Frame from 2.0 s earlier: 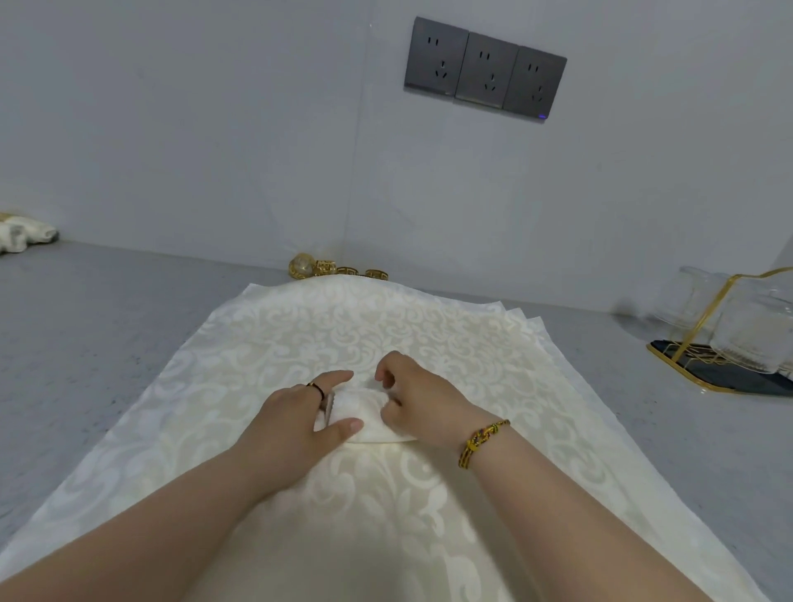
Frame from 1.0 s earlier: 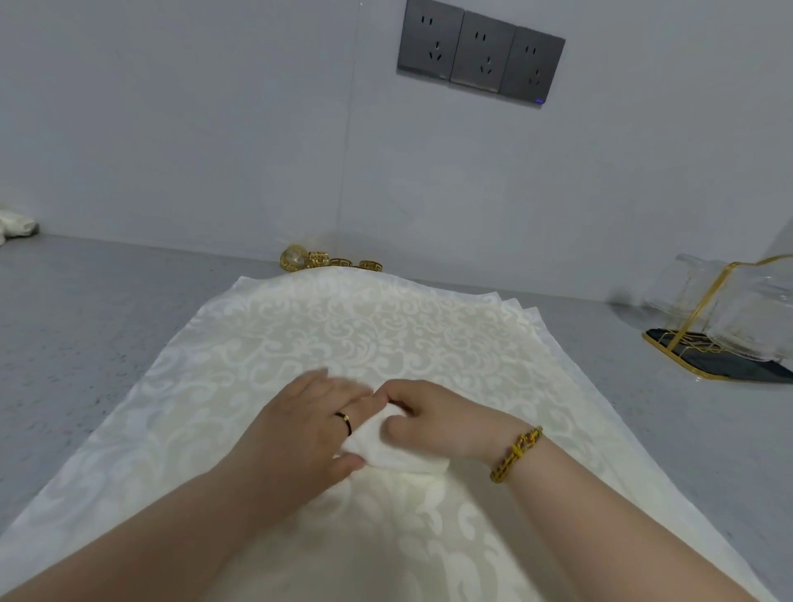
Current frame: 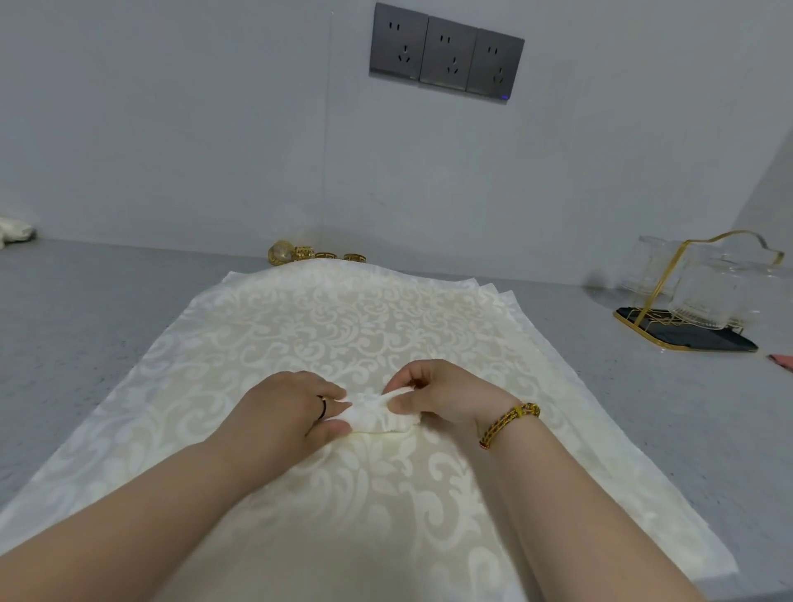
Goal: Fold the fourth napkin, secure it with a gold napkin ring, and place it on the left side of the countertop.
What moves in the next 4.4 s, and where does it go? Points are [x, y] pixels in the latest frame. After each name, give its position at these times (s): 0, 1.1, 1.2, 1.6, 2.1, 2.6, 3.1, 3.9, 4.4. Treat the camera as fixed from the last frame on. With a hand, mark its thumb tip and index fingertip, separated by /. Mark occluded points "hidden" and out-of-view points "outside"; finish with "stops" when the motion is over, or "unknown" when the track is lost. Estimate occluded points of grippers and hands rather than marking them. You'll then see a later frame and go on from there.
cream patterned napkin: [365, 413] [297, 344] [252, 330] [218, 326] [199, 313] [204, 315] [208, 319] [266, 361] [279, 363]
gold Greek-key napkin ring: [304, 253] [304, 253] [304, 253] [304, 253] [295, 256] [302, 244] [335, 332] [338, 346] [318, 353]
left hand: [341, 423]/[366, 385] [327, 349]/[320, 331] [280, 336]/[269, 318] [238, 323]/[226, 314] [224, 314]/[199, 302] [229, 314]/[206, 307] [237, 315]/[218, 308] [291, 360]/[276, 350] [314, 373]/[304, 356]
right hand: [384, 406]/[382, 396] [409, 369]/[414, 387] [403, 371]/[406, 388] [347, 300]/[340, 304] [306, 247]/[312, 248] [303, 235]/[302, 226] [335, 324]/[318, 315] [322, 371]/[341, 334] [299, 381]/[317, 343]

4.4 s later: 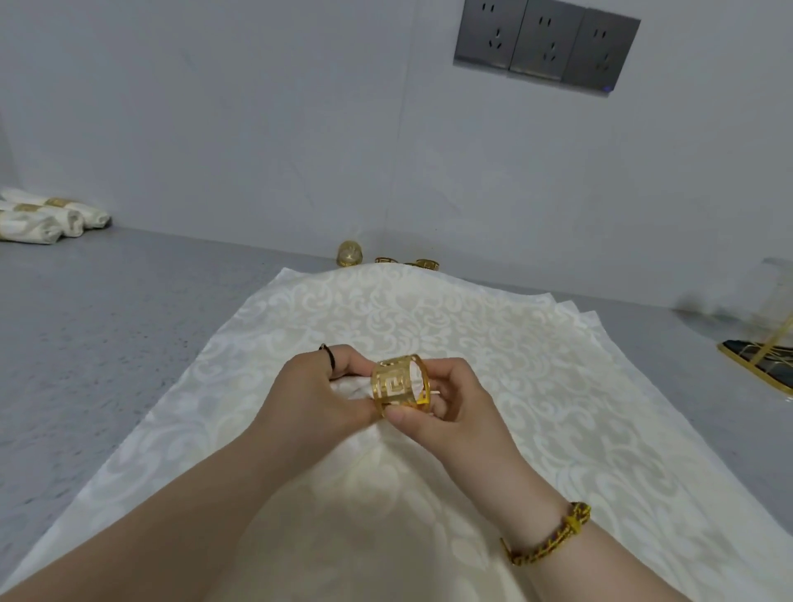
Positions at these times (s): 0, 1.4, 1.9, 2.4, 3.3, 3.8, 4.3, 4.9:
cream patterned napkin: [354, 389] [402, 429] [414, 419] [403, 408] [403, 408] [391, 394] [379, 401] [383, 407]
gold Greek-key napkin ring: [400, 382] [392, 423] [390, 422] [376, 413] [380, 411] [367, 398] [362, 400] [354, 415]
left hand: [392, 403]/[385, 384] [429, 427]/[417, 387] [425, 430]/[429, 375] [412, 420]/[404, 355] [401, 418]/[399, 367] [397, 419]/[383, 356] [396, 434]/[385, 412] [380, 450]/[381, 400]
right hand: [378, 414]/[399, 370] [395, 396]/[383, 424] [430, 404]/[428, 420] [423, 382]/[436, 393] [417, 396]/[427, 404] [407, 392]/[416, 402] [403, 396]/[407, 404] [420, 412]/[412, 414]

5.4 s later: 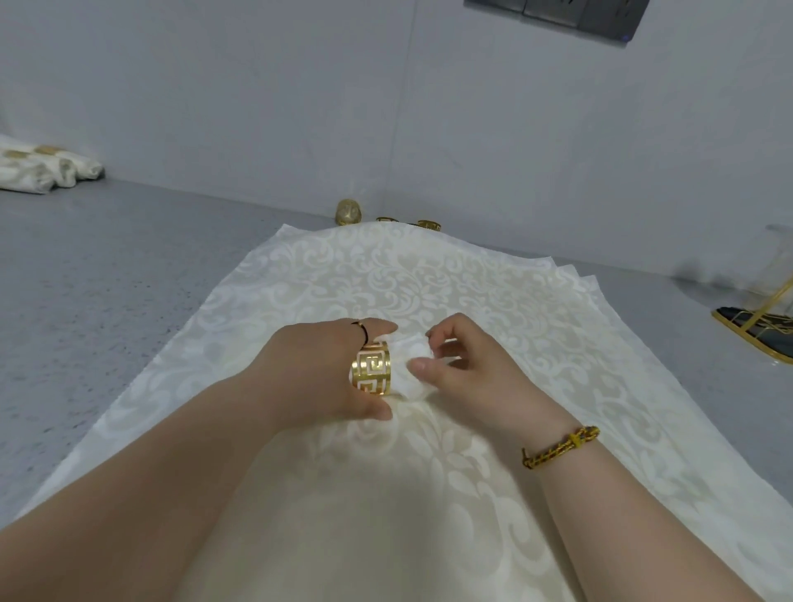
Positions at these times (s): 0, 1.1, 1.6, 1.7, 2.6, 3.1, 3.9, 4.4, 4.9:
cream patterned napkin: [394, 366] [389, 373] [386, 372] [380, 372] [385, 368] [290, 297] outside outside outside
gold Greek-key napkin ring: [370, 369] [365, 370] [360, 369] [362, 369] [366, 365] [295, 295] outside outside outside
rolled napkin with gold ring: [21, 175] [21, 175] [21, 175] [21, 175] [21, 175] [21, 175] [21, 175] [21, 175] outside
left hand: [401, 401]/[407, 304] [391, 383]/[405, 330] [385, 392]/[398, 327] [369, 401]/[376, 297] [350, 432]/[366, 358] [273, 304]/[197, 240] outside outside outside
right hand: [403, 355]/[427, 348] [400, 379]/[406, 360] [402, 380]/[404, 357] [402, 387]/[400, 346] [404, 385]/[387, 324] [329, 316]/[322, 264] outside outside [10, 171]/[22, 171]

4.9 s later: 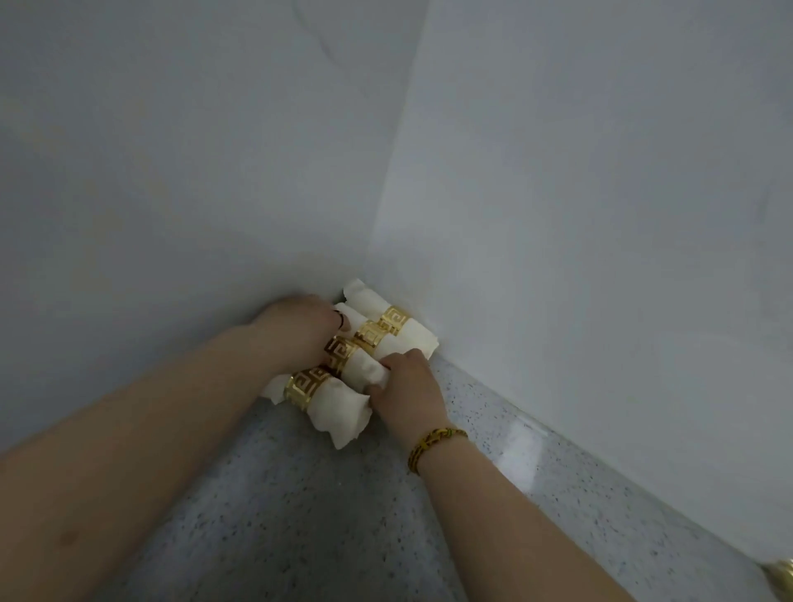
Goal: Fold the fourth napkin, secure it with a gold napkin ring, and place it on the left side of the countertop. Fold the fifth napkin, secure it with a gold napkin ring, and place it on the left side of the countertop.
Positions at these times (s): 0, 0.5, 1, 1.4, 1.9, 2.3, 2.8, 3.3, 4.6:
cream patterned napkin: [316, 397] [316, 397] [308, 396] [320, 377] stops
gold Greek-key napkin ring: [305, 386] [305, 386] [303, 388] [314, 371] stops
left hand: [339, 341]/[352, 324] [347, 350]/[356, 337] [336, 430]/[285, 337] [334, 404]/[302, 333] [343, 454]/[322, 366] unknown
right hand: [369, 375]/[373, 359] [372, 365]/[372, 351] [380, 390]/[393, 370] [376, 385]/[385, 370] [479, 509]/[467, 482] outside unknown

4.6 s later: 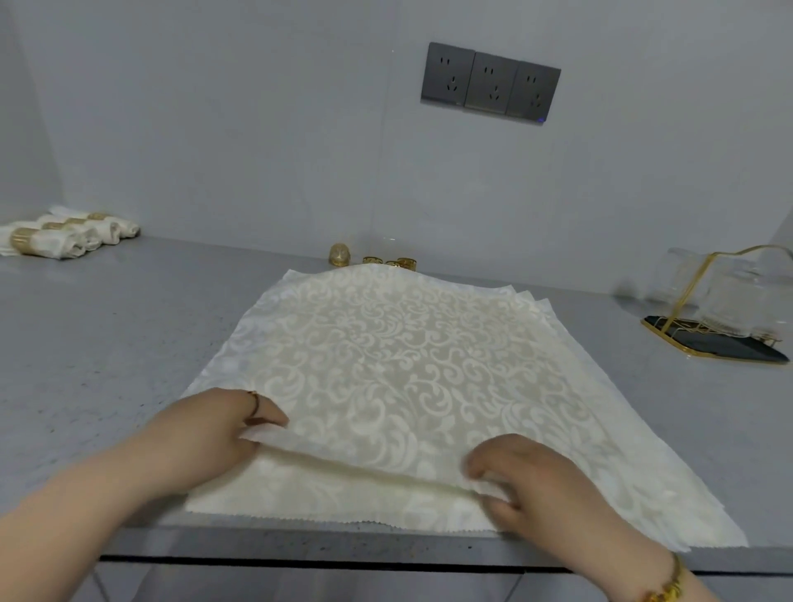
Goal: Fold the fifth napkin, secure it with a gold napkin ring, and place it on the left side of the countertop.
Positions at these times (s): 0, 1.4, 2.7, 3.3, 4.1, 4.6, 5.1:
cream patterned napkin: [403, 360] [385, 402] [389, 393] [382, 393] [382, 403] [381, 393] [385, 376]
left hand: [270, 426]/[298, 413] [259, 321]/[263, 323] [355, 398]/[346, 427] [245, 336]/[223, 329] [237, 318]/[243, 319] [231, 317]/[231, 315] [356, 407]/[390, 377]
right hand: [476, 510]/[463, 483] [505, 341]/[499, 350] [376, 373]/[369, 385] [472, 375]/[480, 350] [455, 373]/[475, 348] [483, 435]/[452, 377] [484, 480]/[463, 442]

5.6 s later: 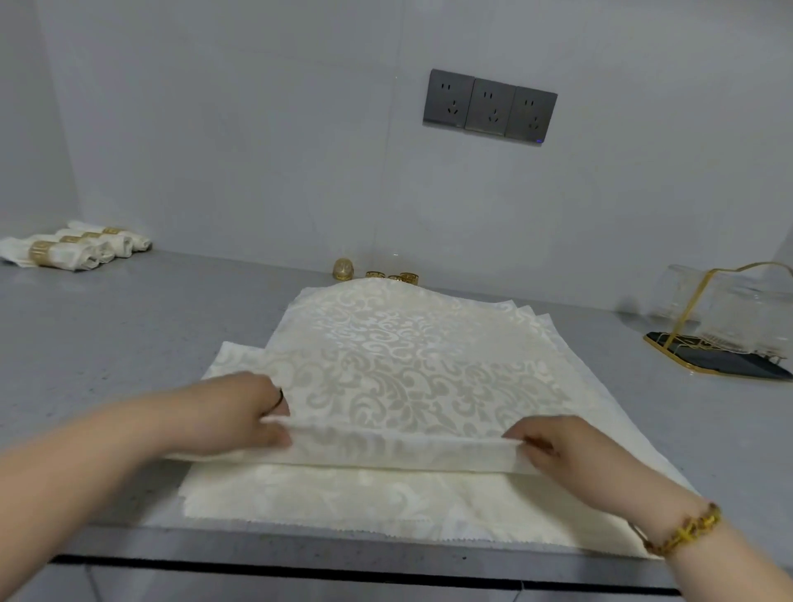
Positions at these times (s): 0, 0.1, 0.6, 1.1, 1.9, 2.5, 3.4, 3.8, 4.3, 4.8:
cream patterned napkin: [396, 416] [395, 417] [369, 385] [375, 389] [372, 389] [402, 388] [444, 372] [430, 362] [426, 379] [447, 397]
left hand: [298, 426]/[278, 432] [284, 394]/[261, 401] [277, 340]/[276, 347] [283, 334]/[291, 338] [289, 335]/[297, 332] [400, 368]/[389, 355] [436, 347]/[427, 347] [414, 339]/[406, 339] [399, 398]/[397, 367] [383, 427]/[433, 419]
right hand: [515, 439]/[493, 452] [512, 410]/[500, 416] [462, 352]/[452, 356] [459, 355]/[449, 353] [455, 348]/[444, 352] [463, 337]/[455, 331] [505, 322]/[505, 323] [445, 299]/[454, 286] [439, 396]/[441, 361] [473, 479]/[468, 459]

